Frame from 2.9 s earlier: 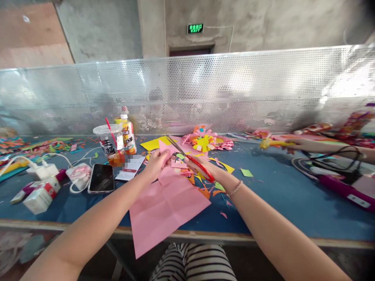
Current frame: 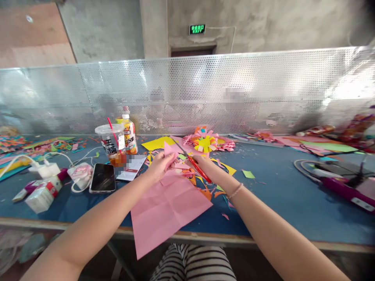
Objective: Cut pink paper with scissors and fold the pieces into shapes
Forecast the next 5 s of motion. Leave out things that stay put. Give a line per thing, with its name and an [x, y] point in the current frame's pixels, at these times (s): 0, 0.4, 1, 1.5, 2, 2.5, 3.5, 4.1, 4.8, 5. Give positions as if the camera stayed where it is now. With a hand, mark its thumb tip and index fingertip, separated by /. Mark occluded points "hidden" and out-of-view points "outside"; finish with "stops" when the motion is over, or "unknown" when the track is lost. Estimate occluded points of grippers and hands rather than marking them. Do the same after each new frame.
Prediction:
red-handled scissors: [189, 158] [200, 163] [194, 160] [194, 160] hidden hidden hidden hidden hidden hidden
small folded pink paper: [170, 151] [175, 161] [178, 161] [181, 158] [180, 156] [180, 158] [181, 159] [180, 156] stops
left hand: [175, 154]/[176, 157] [176, 158]/[172, 159] [179, 161]/[178, 160] [180, 162]/[180, 153] [178, 160]/[177, 154] [178, 159]/[177, 154] [172, 157]/[176, 156] [180, 159]/[178, 155] [180, 160]/[178, 155] [181, 161]/[178, 155]
right hand: [185, 160]/[189, 164] [199, 167]/[204, 165] [184, 163]/[184, 166] [184, 159]/[189, 163] [184, 160]/[183, 155] [186, 160]/[181, 148] [191, 157]/[188, 155] [183, 160]/[187, 152] stops

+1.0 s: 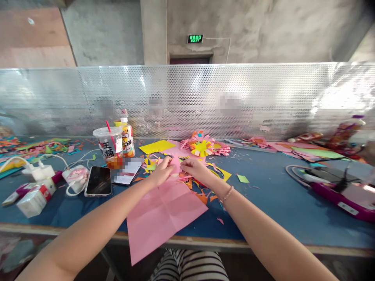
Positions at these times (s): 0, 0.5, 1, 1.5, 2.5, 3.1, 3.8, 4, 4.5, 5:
left hand: [176, 165]/[175, 164] [177, 166]/[177, 157] [175, 163]/[174, 157] [176, 162]/[174, 158] [169, 160]/[173, 160] [177, 162]/[175, 159] stops
right hand: [181, 167]/[181, 170] [181, 162]/[186, 167] [181, 164]/[180, 158] [182, 164]/[178, 152] [188, 161]/[185, 158] [180, 163]/[184, 156] [180, 164]/[183, 157] stops

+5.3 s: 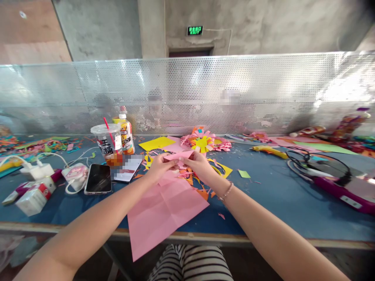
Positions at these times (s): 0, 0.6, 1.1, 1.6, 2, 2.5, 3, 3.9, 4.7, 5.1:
small folded pink paper: [178, 156] [178, 159] [179, 157] [179, 156] [179, 157] [178, 156] [181, 161] [185, 170] stops
left hand: [178, 160]/[176, 158] [180, 162]/[177, 158] [172, 154]/[174, 154] [172, 154]/[174, 154] [171, 153]/[173, 156] [170, 152]/[173, 155] [171, 153]/[175, 155] [184, 167]/[183, 169] stops
right hand: [180, 158]/[182, 156] [184, 154]/[184, 155] [185, 152]/[186, 153] [187, 149]/[189, 154] [187, 150]/[187, 154] [187, 149]/[189, 154] [186, 150]/[189, 157] [181, 156]/[182, 163] [183, 156]/[180, 159] [184, 155]/[180, 157]

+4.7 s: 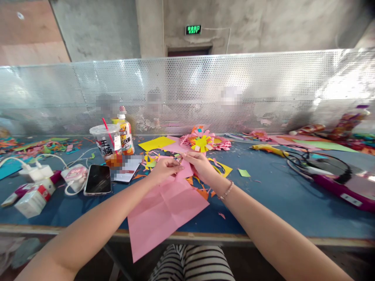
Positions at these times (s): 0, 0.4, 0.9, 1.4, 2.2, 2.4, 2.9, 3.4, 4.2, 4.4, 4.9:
small folded pink paper: [184, 169] [184, 170] [184, 169] [183, 170] [186, 160] [185, 160] [184, 163] [185, 165] [178, 161] [177, 160] [178, 157]
left hand: [184, 167]/[182, 169] [185, 168]/[182, 170] [184, 168]/[181, 170] [184, 166]/[182, 168] [184, 166]/[180, 168] [184, 166]/[180, 169] [182, 164]/[178, 170] [183, 164]/[178, 169] [174, 154]/[175, 159] [175, 158]/[169, 154] [178, 161]/[175, 159]
right hand: [183, 156]/[179, 159] [184, 155]/[180, 157] [183, 155]/[178, 157] [180, 158]/[183, 161] [183, 155]/[183, 153] [183, 156]/[184, 153] [181, 159]/[182, 153] [191, 150]/[195, 150] [186, 157]/[183, 158] [186, 160]/[179, 156] [181, 157]/[184, 157]

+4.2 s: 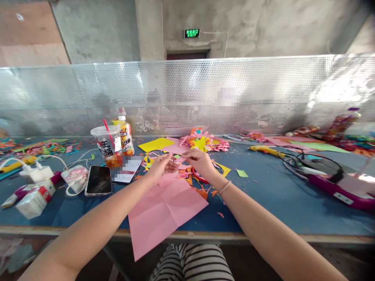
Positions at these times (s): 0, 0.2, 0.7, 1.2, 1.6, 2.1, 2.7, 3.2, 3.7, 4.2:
red-handled scissors: hidden hidden hidden hidden [194, 171] [194, 171] [194, 171] [197, 164] [191, 163] [182, 161]
small folded pink paper: [178, 162] [177, 161] [178, 158] [177, 156] [177, 154] [178, 156] [174, 153] [164, 150] [156, 147] [152, 148]
left hand: [173, 155]/[174, 159] [174, 159]/[169, 155] [178, 162]/[175, 160] [179, 161]/[173, 162] [181, 169]/[177, 166] [182, 169]/[177, 169] [181, 164]/[176, 167] [172, 156]/[171, 157] [166, 151]/[165, 152] [165, 150]/[163, 149]
right hand: [185, 158]/[183, 159] [185, 161]/[178, 157] [181, 158]/[183, 158] [181, 156]/[183, 156] [181, 157]/[182, 157] [182, 155]/[185, 155] [186, 156]/[185, 156] [200, 172]/[202, 170] unknown

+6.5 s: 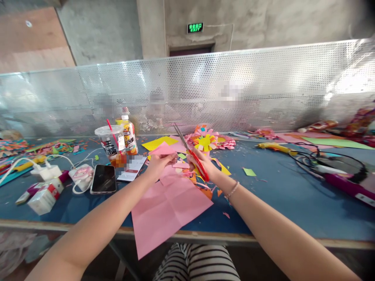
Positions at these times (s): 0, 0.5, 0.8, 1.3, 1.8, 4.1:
small folded pink paper: [163, 151] [171, 165] [174, 170] [178, 167] [173, 154] [165, 147]
left hand: [175, 154]/[176, 155] [175, 163]/[178, 160] [181, 170]/[183, 161] [184, 165]/[183, 166] [179, 158]/[178, 156] [172, 151]/[169, 150]
right hand: [186, 155]/[190, 159] [181, 160]/[185, 162] [183, 163]/[188, 163] [184, 161]/[189, 156] [187, 158]/[195, 156] unknown

